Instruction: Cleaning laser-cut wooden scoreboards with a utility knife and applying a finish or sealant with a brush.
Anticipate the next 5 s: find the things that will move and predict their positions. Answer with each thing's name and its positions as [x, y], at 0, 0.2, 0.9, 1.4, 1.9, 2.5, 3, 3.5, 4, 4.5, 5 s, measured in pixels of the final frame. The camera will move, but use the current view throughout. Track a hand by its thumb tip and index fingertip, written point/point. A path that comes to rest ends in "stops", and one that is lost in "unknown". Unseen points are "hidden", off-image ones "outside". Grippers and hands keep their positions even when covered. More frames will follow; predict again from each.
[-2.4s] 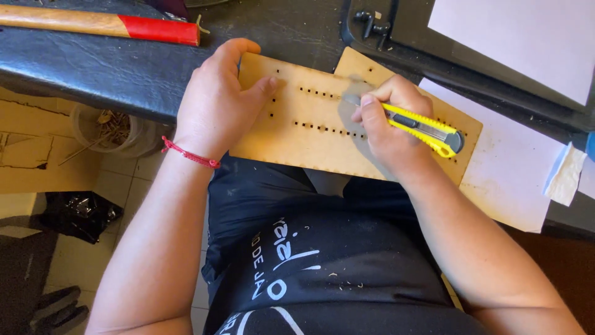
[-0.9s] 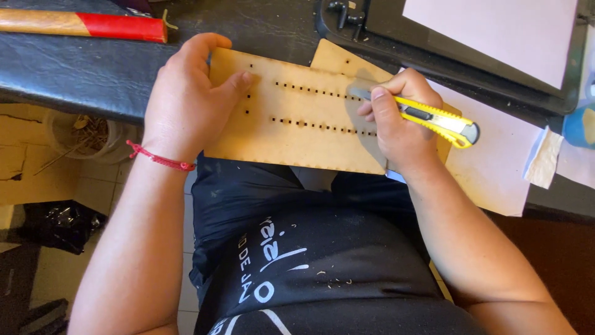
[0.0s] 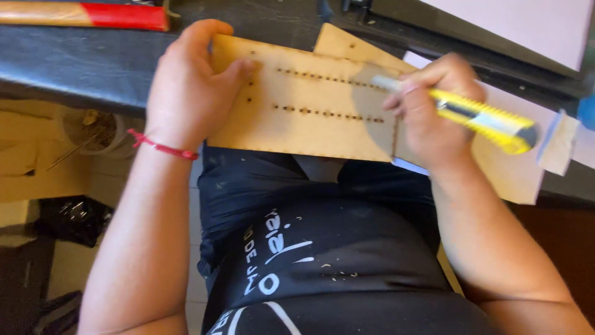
engraved wooden scoreboard: [303, 100] [299, 99] [317, 101] [316, 103] [302, 105] [296, 105] stops
yellow utility knife: [465, 113] [517, 111] [495, 158] [488, 173] [323, 54] [316, 59] [312, 61] [318, 50] [321, 43] [319, 41] [313, 40]
left hand: [247, 64]/[228, 32] [243, 63]/[226, 33] [251, 69]/[235, 35] [234, 46]/[233, 34] [225, 50]/[227, 36] stops
right hand: [407, 74]/[408, 87] [462, 71]/[463, 89] [463, 133]/[453, 123] [442, 145]/[429, 132] [277, 47]/[263, 38] [273, 70]/[261, 51] [273, 75]/[258, 59] [277, 71]/[262, 50] [276, 57]/[266, 45] [270, 58]/[260, 47] [263, 46]/[257, 49]

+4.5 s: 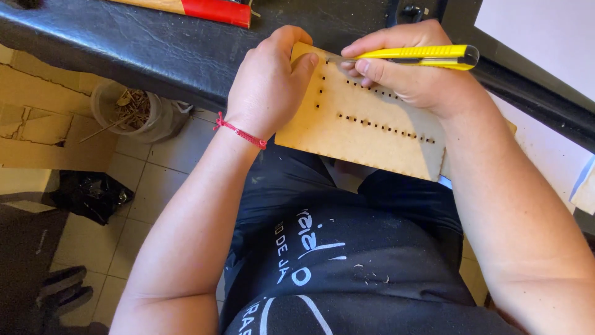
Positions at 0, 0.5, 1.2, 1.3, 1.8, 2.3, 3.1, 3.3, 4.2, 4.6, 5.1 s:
engraved wooden scoreboard: [364, 113] [363, 114] [364, 112] [364, 113] [365, 108] [357, 114] [352, 133] [467, 170] [522, 178] [518, 203] [479, 194]
yellow utility knife: [411, 56] [405, 54] [435, 58] [421, 71] [376, 93] [575, 184] [540, 161] stops
left hand: [309, 55]/[308, 43] [309, 55]/[307, 43] [309, 55]/[307, 42] [309, 56]/[308, 42] [298, 50]/[306, 43] [293, 40]/[304, 37] [268, 79]/[278, 60] [384, 105]/[398, 88] [543, 156]/[546, 154] [583, 141]/outside [539, 140]/[519, 124]
right hand: [355, 65]/[345, 54] [351, 54]/[342, 55] [392, 27]/[382, 27] [371, 43]/[366, 32] [336, 84]/[341, 68] [559, 156]/[562, 141] [581, 203]/outside [514, 221]/[564, 214] [497, 234]/[487, 223] [493, 249]/[481, 250] [464, 243]/[447, 213]

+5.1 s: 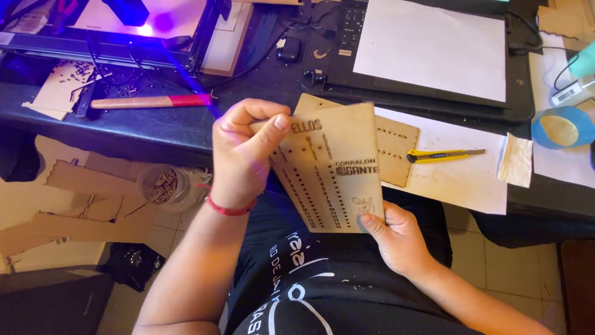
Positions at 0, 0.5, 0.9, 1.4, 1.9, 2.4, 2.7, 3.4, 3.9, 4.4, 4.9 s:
engraved wooden scoreboard: [327, 169] [330, 178] [336, 161] [380, 104] [397, 75] [381, 81] [322, 143] [328, 218] [315, 272] stops
yellow utility knife: [443, 154] [443, 154] [443, 154] [443, 154] [443, 154] [443, 154] [443, 154] [443, 170] [443, 198] [470, 181] [411, 244]
left hand: [287, 120]/[283, 116] [328, 131]/[346, 101] [388, 195]/[417, 163] [337, 195]/[338, 186] [326, 163]/[324, 143] [317, 152]/[315, 129] [279, 130]/[290, 125] [298, 182]/[304, 178] [305, 233]/[309, 227] [308, 232]/[310, 230] [317, 234]/[321, 228]
right hand: [363, 219]/[353, 201] [356, 223]/[350, 214] [366, 225]/[372, 237] [407, 175]/[395, 150] [419, 151]/[409, 123] [398, 156]/[389, 130] [341, 188]/[337, 187] [423, 172]/[434, 176] [436, 189]/[442, 193] [471, 187]/[463, 177] [394, 264]/[392, 247]

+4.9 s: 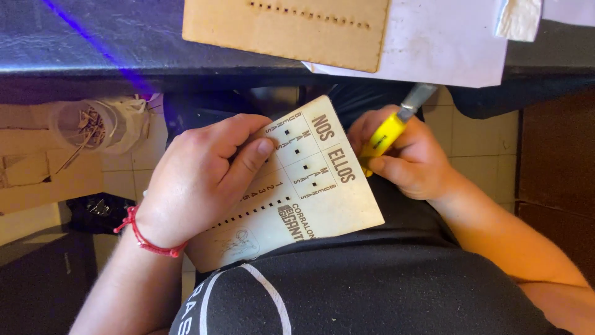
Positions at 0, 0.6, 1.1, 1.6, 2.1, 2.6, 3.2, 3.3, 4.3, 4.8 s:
engraved wooden scoreboard: [271, 194] [272, 194] [266, 204] [263, 209] [263, 209] [257, 211] [262, 210] [258, 211] [257, 209] [251, 206]
yellow utility knife: [392, 128] [339, 121] [350, 168] [339, 147] [357, 186] hidden hidden hidden [314, 112] [368, 208]
left hand: [266, 143]/[273, 133] [270, 145]/[270, 141] [257, 163]/[258, 149] [256, 166]/[257, 150] [255, 167]/[254, 151] [255, 168]/[253, 157] [257, 168]/[256, 159] [254, 169]/[256, 155] [248, 162]/[247, 150] [243, 161]/[243, 150]
right hand: [374, 159]/[370, 137] [343, 132]/[320, 116] [354, 172]/[332, 162] [340, 152]/[322, 146] [353, 185]/[335, 182] [337, 147]/[321, 136] [349, 160]/[327, 150] [352, 170]/[328, 156] [319, 118]/[297, 110] [376, 193]/[353, 192]

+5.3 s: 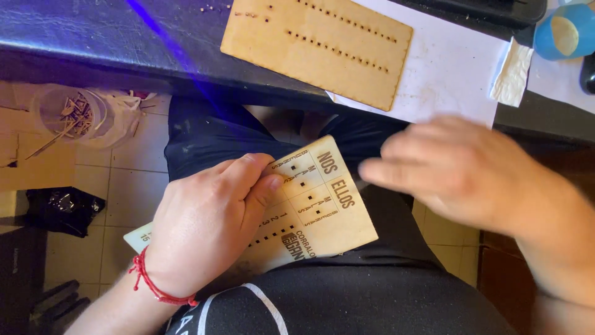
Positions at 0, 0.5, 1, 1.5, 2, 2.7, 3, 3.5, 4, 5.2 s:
engraved wooden scoreboard: [265, 223] [261, 222] [266, 216] [269, 214] [269, 142] [306, 54] [302, 109] [269, 134] [103, 107] [308, 15]
yellow utility knife: [379, 197] [382, 153] [403, 217] [418, 139] [435, 50] stops
left hand: [273, 178]/[265, 177] [269, 178]/[264, 172] [271, 170]/[264, 168] [269, 174]/[253, 175] [273, 93]/[263, 93] outside [249, 80]/outside [288, 236]/[310, 196] [197, 186]/[214, 182] [324, 170]/[326, 159]
right hand: [395, 162]/[366, 164] [367, 155]/[353, 155] [378, 247]/[387, 208] [337, 54]/[353, 37] [327, 92]/[351, 15] [374, 137]/[355, 84] [335, 147]/[302, 128] [328, 177]/[303, 169] [341, 193]/[327, 160] [385, 100]/[337, 70]

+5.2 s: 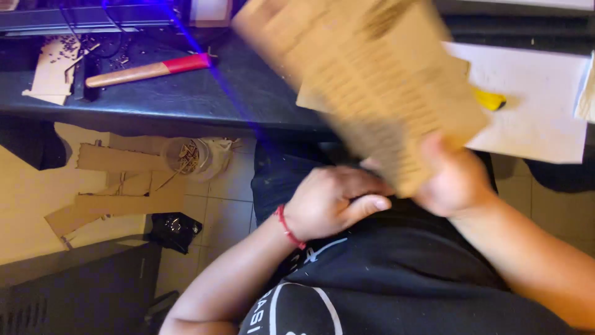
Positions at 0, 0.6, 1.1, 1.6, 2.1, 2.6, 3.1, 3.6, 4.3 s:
engraved wooden scoreboard: [363, 79] [470, 16] [479, 16] [481, 18] [480, 17] [477, 20] [459, 33] [462, 29] [472, 13]
left hand: [381, 198]/[384, 189] [323, 115]/[296, 82] [364, 134]/[353, 89] [343, 110]/[309, 57] [337, 123]/[318, 64] [337, 128]/[314, 68] [296, 87]/[295, 63] [221, 78]/[229, 56] [298, 114]/[274, 63]
right hand: [433, 138]/[390, 115] [479, 85]/[461, 39] [492, 79]/[471, 31] [494, 79]/[476, 32] [493, 80]/[469, 39] [492, 83]/[467, 42] [486, 88]/[460, 49] [485, 88]/[458, 48] [488, 88]/[462, 51]

